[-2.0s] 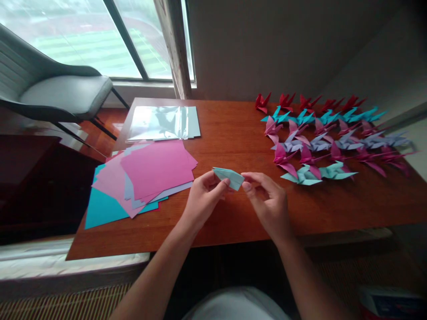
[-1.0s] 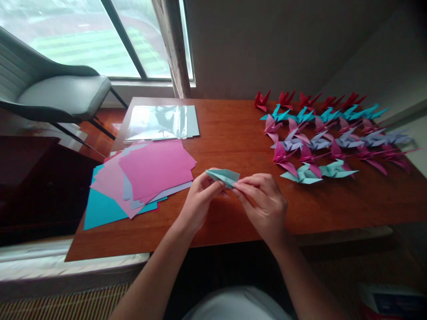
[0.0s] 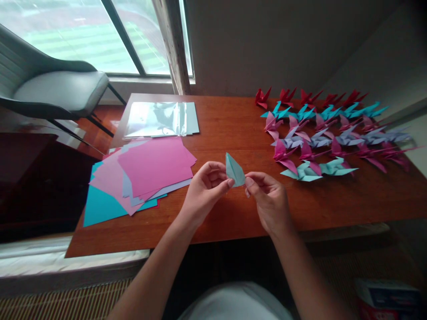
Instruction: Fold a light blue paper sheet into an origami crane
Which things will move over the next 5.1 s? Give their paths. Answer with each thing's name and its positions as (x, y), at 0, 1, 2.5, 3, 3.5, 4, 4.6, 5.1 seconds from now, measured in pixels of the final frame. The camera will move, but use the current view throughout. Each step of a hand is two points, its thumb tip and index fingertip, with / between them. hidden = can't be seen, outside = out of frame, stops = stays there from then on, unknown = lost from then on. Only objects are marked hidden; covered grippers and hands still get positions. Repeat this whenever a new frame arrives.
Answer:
light blue origami crane: (235, 172) (242, 176) (241, 184) (238, 174) (236, 173) (237, 169) (239, 180) (243, 191)
left hand: (238, 182)/(227, 173) (246, 191)/(241, 192) (244, 194)/(241, 195) (241, 186)/(236, 188) (237, 180)/(232, 184) (241, 184)/(237, 185) (242, 183)/(235, 186) (247, 191)/(242, 194)
right hand: (244, 179)/(243, 179) (239, 185)/(240, 184) (240, 177)/(240, 176) (242, 171)/(240, 163) (238, 180)/(238, 182) (237, 179)/(242, 183) (239, 179)/(240, 184) (242, 177)/(242, 181)

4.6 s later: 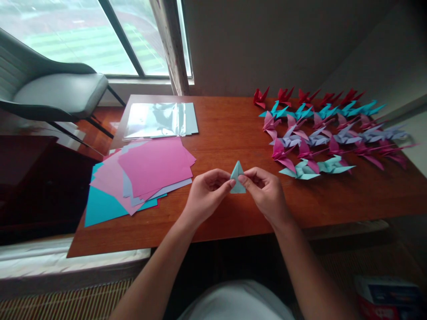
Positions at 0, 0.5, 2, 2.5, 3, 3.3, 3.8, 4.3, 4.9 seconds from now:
light blue origami crane: (238, 179) (242, 190) (236, 174) (238, 173) (237, 178) (235, 181) (232, 182) (236, 179) (235, 187)
left hand: (241, 182)/(234, 185) (246, 190)/(241, 192) (235, 183)/(238, 182) (238, 184)/(237, 180) (233, 180)/(236, 182) (233, 182)/(231, 184) (229, 186)/(233, 187) (231, 180)/(232, 182) (230, 188)/(231, 193)
right hand: (238, 178)/(239, 183) (240, 176)/(241, 180) (236, 175)/(237, 171) (244, 176)/(238, 167) (245, 176)/(240, 173) (241, 178)/(237, 177) (240, 186)/(232, 183) (245, 181)/(245, 177) (239, 184)/(237, 192)

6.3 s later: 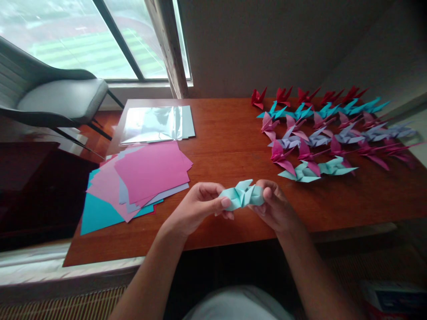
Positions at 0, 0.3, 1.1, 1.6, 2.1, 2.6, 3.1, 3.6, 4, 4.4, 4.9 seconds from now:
light blue origami crane: (242, 196) (244, 202) (250, 191) (239, 189) (238, 192) (242, 197) (240, 195) (245, 206) (246, 209) (243, 204) (239, 191)
left hand: (232, 201)/(228, 210) (231, 205)/(225, 215) (242, 205)/(238, 211) (237, 196)/(236, 198) (235, 195)/(229, 205) (241, 200)/(237, 211) (239, 196)/(238, 207) (246, 212)/(236, 218) (242, 215)/(235, 223) (240, 206)/(239, 216) (235, 193)/(236, 204)
right hand: (266, 189)/(262, 203) (269, 187)/(266, 204) (260, 194)/(257, 187) (243, 190)/(243, 193) (244, 193)/(242, 194) (245, 193)/(242, 201) (246, 189)/(244, 199) (247, 199)/(254, 210) (255, 206)/(256, 215) (251, 199)/(250, 206) (251, 188)/(247, 200)

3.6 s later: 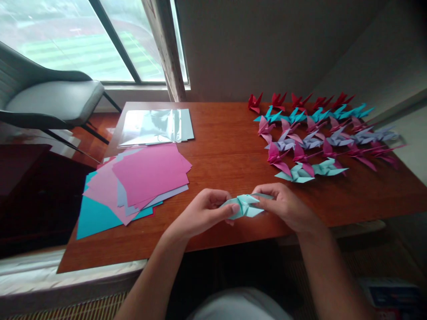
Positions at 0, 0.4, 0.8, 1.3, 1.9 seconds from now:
light blue origami crane: (244, 206) (246, 209) (243, 204) (239, 191) (249, 209)
left hand: (246, 212)/(236, 219) (243, 214)/(235, 223) (240, 206)/(239, 216) (235, 193)/(235, 205) (243, 211)/(233, 223)
right hand: (247, 200)/(253, 210) (254, 206)/(256, 215) (250, 199)/(249, 206) (250, 188)/(246, 200) (256, 202)/(263, 215)

